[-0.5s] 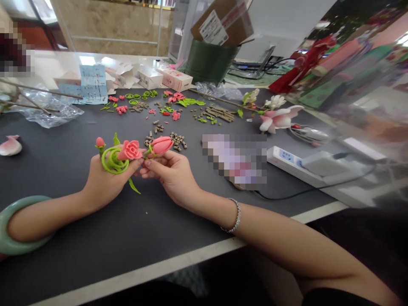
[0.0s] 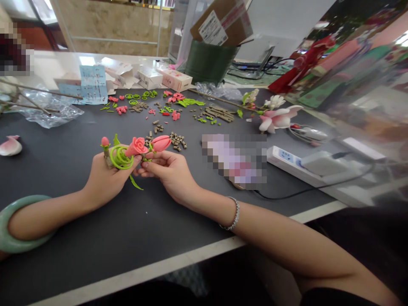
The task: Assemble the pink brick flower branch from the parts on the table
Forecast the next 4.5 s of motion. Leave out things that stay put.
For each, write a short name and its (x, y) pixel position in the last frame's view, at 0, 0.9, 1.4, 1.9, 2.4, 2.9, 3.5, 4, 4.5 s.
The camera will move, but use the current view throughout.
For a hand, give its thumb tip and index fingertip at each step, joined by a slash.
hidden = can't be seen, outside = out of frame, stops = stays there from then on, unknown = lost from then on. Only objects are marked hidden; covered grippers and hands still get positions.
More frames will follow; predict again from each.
pink brick flower branch: (133, 153) (140, 155) (143, 157) (145, 157) (145, 159) (142, 155) (141, 156) (146, 158) (158, 157)
left hand: (138, 154)/(141, 158) (135, 159)/(138, 169) (136, 161)/(142, 168) (136, 161)/(144, 168) (138, 162)/(142, 172) (139, 160)/(142, 171) (137, 161)/(141, 171) (142, 162)/(146, 172) (152, 162)/(154, 173)
right hand: (140, 163)/(143, 158) (143, 156)/(148, 161) (143, 157)/(148, 163) (142, 156)/(148, 163) (141, 156)/(147, 166) (143, 156)/(148, 161) (143, 157)/(148, 161) (151, 159)/(153, 162) (160, 161)/(161, 166)

